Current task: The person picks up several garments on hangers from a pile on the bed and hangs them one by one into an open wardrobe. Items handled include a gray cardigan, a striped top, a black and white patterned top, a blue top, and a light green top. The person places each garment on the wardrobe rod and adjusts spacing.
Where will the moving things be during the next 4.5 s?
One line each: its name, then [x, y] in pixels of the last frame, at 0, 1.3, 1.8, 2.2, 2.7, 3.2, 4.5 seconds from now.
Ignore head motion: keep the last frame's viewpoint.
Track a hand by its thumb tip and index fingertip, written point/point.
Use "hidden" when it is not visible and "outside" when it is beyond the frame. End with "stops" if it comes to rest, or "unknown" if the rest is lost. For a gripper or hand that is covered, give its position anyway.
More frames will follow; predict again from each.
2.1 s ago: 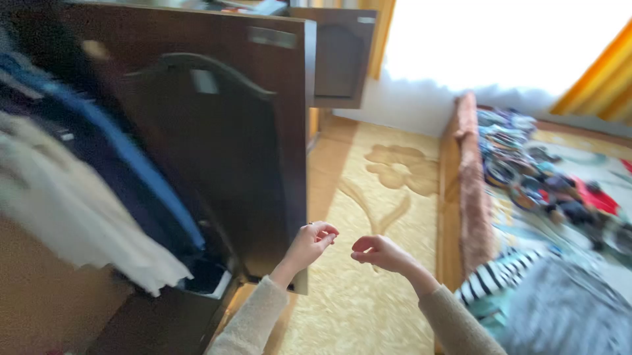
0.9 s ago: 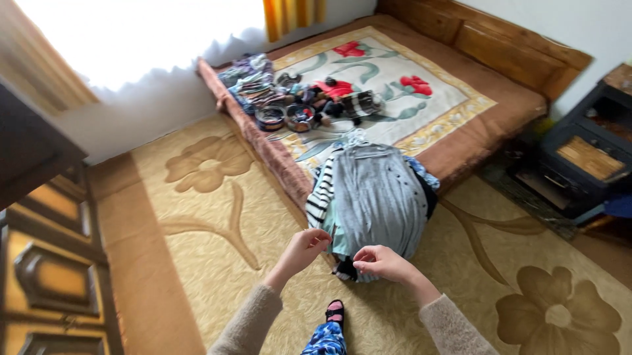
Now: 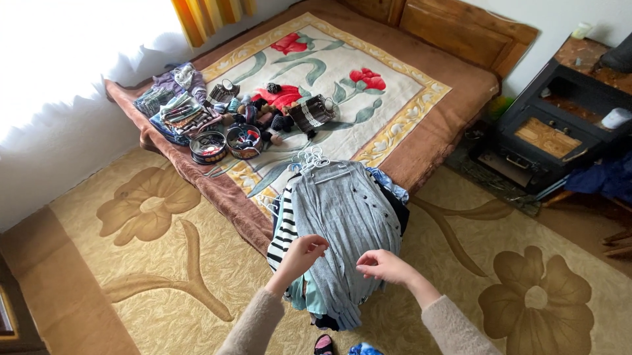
gray knit cardigan on white hanger: [341, 227] [341, 227] [340, 235] [337, 238] [337, 236] [337, 234] [373, 200]
left hand: [323, 249]/[328, 246] [337, 194]/[340, 195] [327, 195]/[331, 195] [324, 203]/[327, 202] [324, 208]/[326, 207] [323, 210]/[326, 210] [326, 213]/[326, 209]
right hand: [357, 271]/[357, 267] [358, 190]/[356, 192] [342, 189]/[342, 184] [337, 189]/[337, 182] [334, 190]/[335, 184] [333, 185]/[332, 183] [390, 161]/[397, 161]

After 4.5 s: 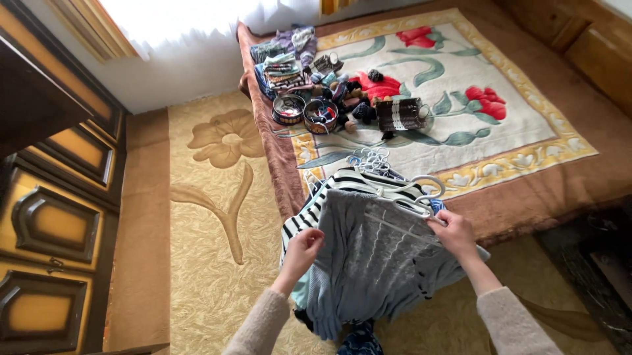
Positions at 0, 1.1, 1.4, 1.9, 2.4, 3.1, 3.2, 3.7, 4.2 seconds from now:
gray knit cardigan on white hanger: [380, 254] outside outside outside outside outside outside outside outside
left hand: [322, 240]/[325, 236] [249, 208]/[261, 207] [233, 218]/[238, 220] [258, 263]/[239, 255] [247, 262]/[229, 254] [74, 346]/[70, 321] outside/[40, 351] outside outside
right hand: [427, 223]/[434, 228] [498, 205]/[497, 214] [456, 185]/[454, 190] [379, 185]/[381, 181] [319, 209]/[307, 185] [260, 214]/[285, 178] [253, 207]/[270, 180] [217, 138]/[227, 132] outside

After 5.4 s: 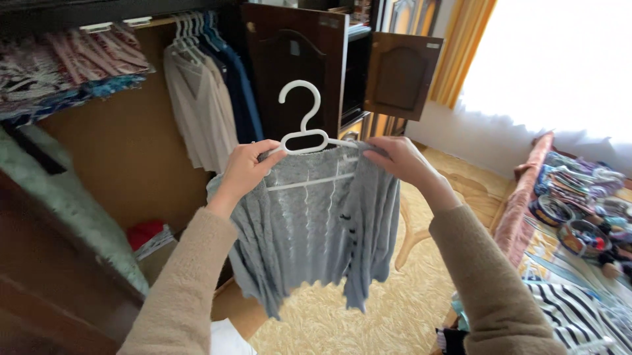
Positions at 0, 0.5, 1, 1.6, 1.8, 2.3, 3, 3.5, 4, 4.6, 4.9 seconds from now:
gray knit cardigan on white hanger: [308, 222] [283, 242] [271, 228] [273, 180] [273, 170] [268, 171] [272, 174] [268, 172] [266, 175] [257, 176] [247, 171]
left hand: [285, 152]/[283, 154] [271, 170]/[259, 161] [235, 157]/[228, 138] [211, 147]/[201, 133] [200, 154]/[195, 145] [239, 157]/[238, 151] [264, 170]/[261, 162] [255, 166]/[253, 165] [239, 162]/[238, 165] [229, 161]/[231, 160] [219, 152]/[218, 153]
right hand: [365, 157]/[366, 146] [314, 171]/[316, 169] [298, 152]/[302, 150] [294, 133]/[298, 137] [293, 127]/[296, 130] [282, 121]/[285, 126] [274, 123]/[278, 127] [273, 122]/[278, 126] [270, 123]/[274, 127] [261, 120]/[267, 125] [252, 115]/[257, 120]

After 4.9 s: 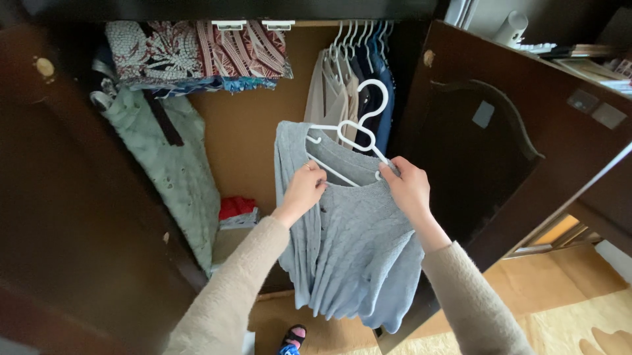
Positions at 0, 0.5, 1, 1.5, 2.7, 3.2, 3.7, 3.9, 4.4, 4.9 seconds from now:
gray knit cardigan on white hanger: [346, 225] [333, 181] [325, 141] [319, 142] [325, 150] [323, 153] [322, 152] [321, 153] [322, 157] [318, 154]
left hand: [326, 187]/[325, 187] [308, 136]/[307, 136] [295, 96]/[296, 95] [289, 84]/[292, 85] [299, 106]/[294, 103] [299, 111]/[297, 106] [299, 106]/[298, 102] [297, 103]/[301, 101] [305, 110]/[299, 107] [301, 113]/[301, 106]
right hand: [381, 166]/[385, 171] [360, 118]/[363, 125] [335, 77]/[345, 80] [327, 62]/[336, 66] [309, 99]/[311, 103] [295, 101]/[302, 98] [301, 101]/[304, 98] [305, 106]/[305, 102] [305, 107]/[305, 103] [305, 101]/[307, 92]

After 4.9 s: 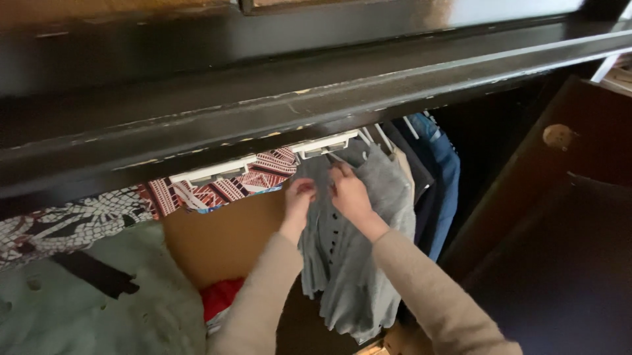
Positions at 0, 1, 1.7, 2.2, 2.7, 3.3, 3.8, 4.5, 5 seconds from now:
gray knit cardigan on white hanger: [351, 242] [361, 227] [332, 214] [353, 220] [339, 226] [339, 226] [339, 226] hidden hidden
left hand: [316, 191]/[313, 181] [385, 228]/[362, 213] [341, 251]/[320, 237] [386, 269]/[357, 253] [393, 322]/[389, 324] outside outside outside outside
right hand: [330, 187]/[330, 173] [370, 231]/[369, 208] [374, 250]/[378, 226] [371, 277]/[376, 268] [405, 296]/[401, 287] outside outside outside outside

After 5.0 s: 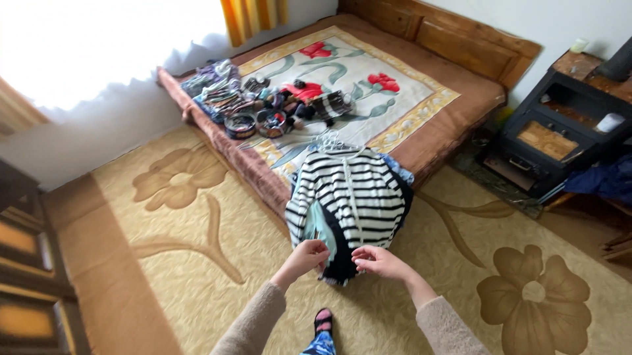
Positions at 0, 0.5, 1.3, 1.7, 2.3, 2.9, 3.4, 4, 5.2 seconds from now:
black and white striped top on hanger: [346, 197] [346, 197] [346, 197] [346, 197] [341, 226] [335, 228] [337, 209] [352, 194] [361, 156]
left hand: [329, 256]/[327, 257] [337, 202]/[336, 204] [340, 175]/[340, 178] [346, 163]/[345, 163] [337, 172]/[335, 172] [332, 177]/[333, 178] [329, 178]/[328, 178] [323, 171]/[318, 170] [326, 161]/[317, 160]
right hand: [354, 263]/[352, 255] [357, 210]/[354, 208] [359, 168]/[356, 172] [363, 163]/[360, 164] [346, 174]/[344, 171] [340, 173]/[337, 171] [340, 160]/[340, 161] [358, 157]/[357, 152] [370, 80]/[382, 92]

